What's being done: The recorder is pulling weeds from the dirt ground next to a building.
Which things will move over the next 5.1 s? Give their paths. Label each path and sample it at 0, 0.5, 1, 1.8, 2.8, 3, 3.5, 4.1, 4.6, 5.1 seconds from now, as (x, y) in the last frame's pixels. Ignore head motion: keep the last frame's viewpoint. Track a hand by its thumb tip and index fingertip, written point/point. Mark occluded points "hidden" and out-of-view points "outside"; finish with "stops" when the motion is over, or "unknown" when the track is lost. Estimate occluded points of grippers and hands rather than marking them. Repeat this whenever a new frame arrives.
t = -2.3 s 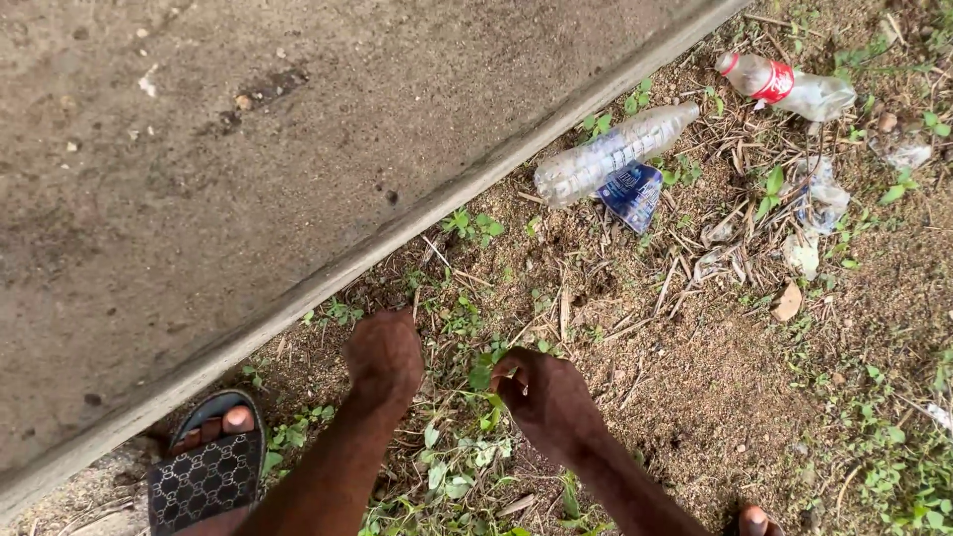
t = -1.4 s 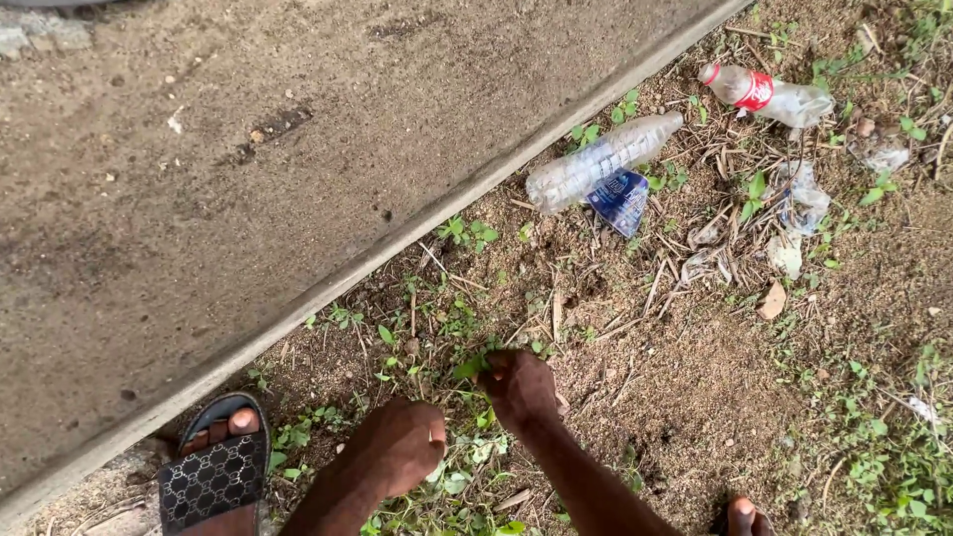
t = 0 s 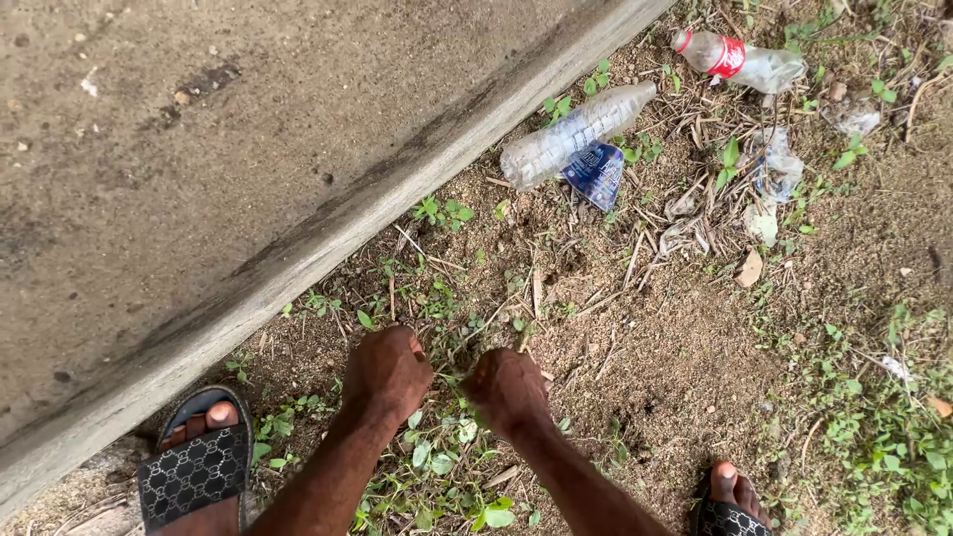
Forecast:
left hand: (417, 373)/(415, 363) (415, 377)/(422, 372) (417, 394)/(408, 380) (403, 415)/(390, 411) (377, 391)/(367, 394) (370, 372)/(364, 364) (371, 398)/(362, 395) (394, 411)/(385, 416) (379, 374)/(375, 375) (379, 362)/(369, 357)
right hand: (472, 382)/(471, 388) (497, 451)/(500, 455) (469, 360)/(463, 365) unknown

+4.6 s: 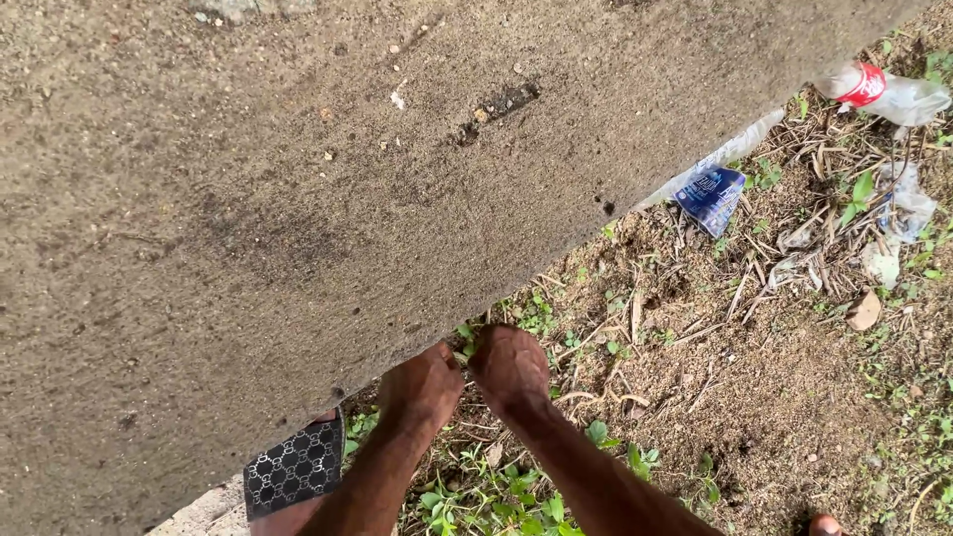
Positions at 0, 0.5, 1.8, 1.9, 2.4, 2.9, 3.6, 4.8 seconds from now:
left hand: (451, 368)/(445, 369) (452, 357)/(440, 351) (442, 492)/(444, 484) (422, 469)/(421, 456) (388, 406)/(371, 389) (442, 369)/(428, 346) (499, 353)/(495, 359) (534, 276)/(541, 271)
right hand: (482, 350)/(478, 358) (539, 436)/(540, 439) (542, 396)/(534, 385) (534, 401)/(523, 391) (451, 397)/(440, 407) (419, 406)/(426, 416) (558, 456)/(549, 461) (577, 355)/(579, 359)

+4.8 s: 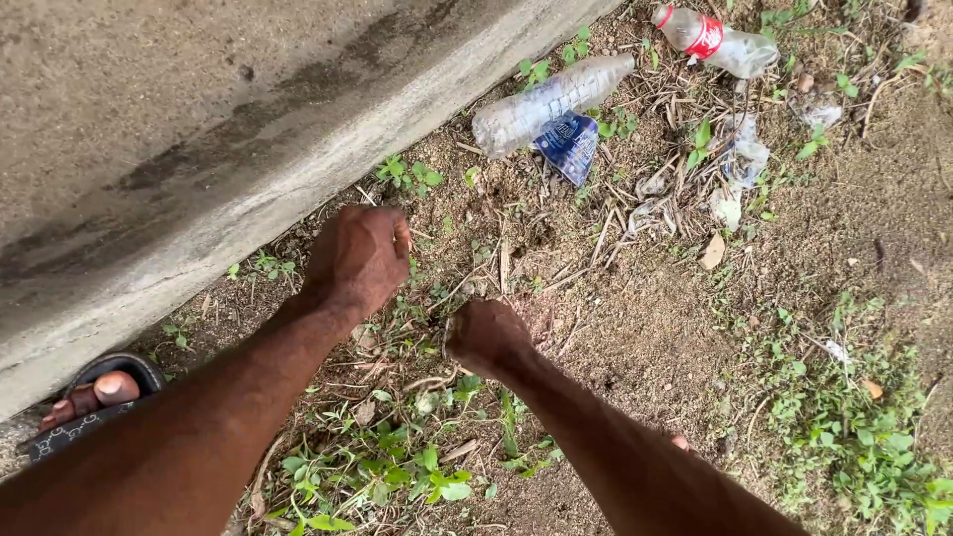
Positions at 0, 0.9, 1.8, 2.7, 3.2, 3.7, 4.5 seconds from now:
left hand: (397, 261)/(402, 255) (377, 295)/(382, 290) (380, 313)/(385, 311) (383, 318)/(388, 314) (391, 296)/(379, 293) (381, 292)/(379, 295) (371, 336)/(370, 340)
right hand: (460, 341)/(462, 344) (483, 280)/(483, 287) (460, 303)/(458, 319) (469, 309)/(462, 317) (434, 346)/(427, 349) (443, 327)/(437, 337) (440, 311)/(434, 313)

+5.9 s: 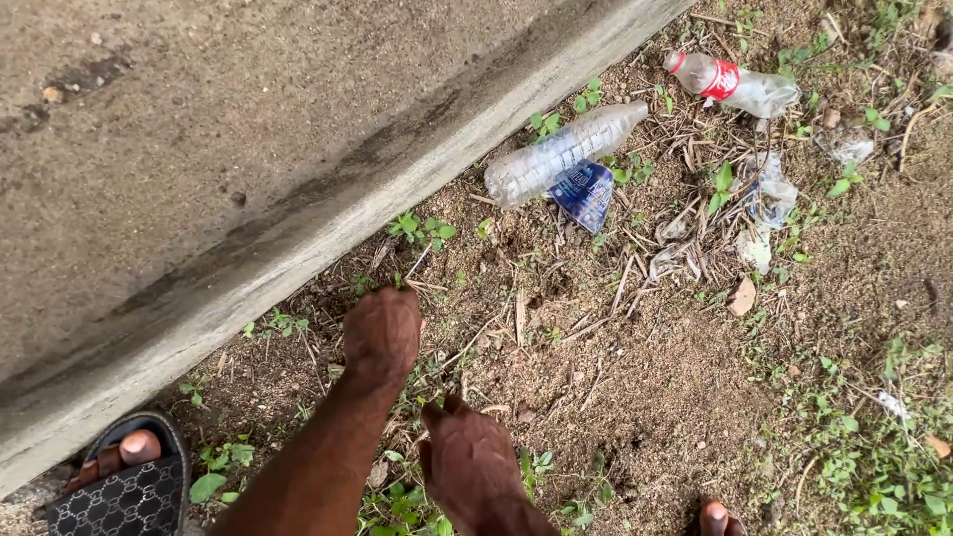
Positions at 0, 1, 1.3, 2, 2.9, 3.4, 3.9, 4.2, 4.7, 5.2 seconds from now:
left hand: (407, 328)/(402, 323) (423, 404)/(413, 405) (435, 424)/(413, 420) (401, 361)/(395, 356) (404, 351)/(401, 353) (424, 396)/(405, 387) (402, 384)/(401, 376) (408, 352)/(407, 348) (405, 333)/(402, 339) (408, 384)/(406, 390)
right hand: (427, 443)/(424, 419) (460, 315)/(454, 323) (449, 303)/(449, 305) (451, 366)/(456, 382) (490, 364)/(480, 366) (470, 282)/(474, 285) (480, 297)/(483, 304) (468, 385)/(468, 391) (493, 434)/(485, 423) (499, 382)/(489, 381)

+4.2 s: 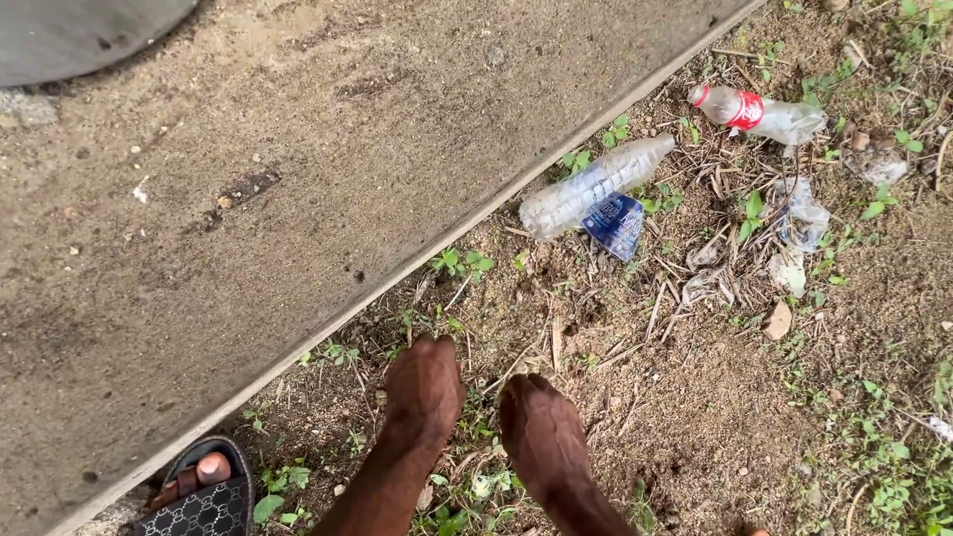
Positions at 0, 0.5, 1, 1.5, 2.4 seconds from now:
left hand: (452, 365)/(451, 361) (447, 347)/(444, 353) (453, 396)/(452, 402) (463, 387)/(460, 387) (514, 392)/(504, 395)
right hand: (511, 397)/(512, 403) (537, 444)/(529, 434) (540, 394)/(530, 393) (516, 363)/(516, 373) (530, 514)/(528, 509)

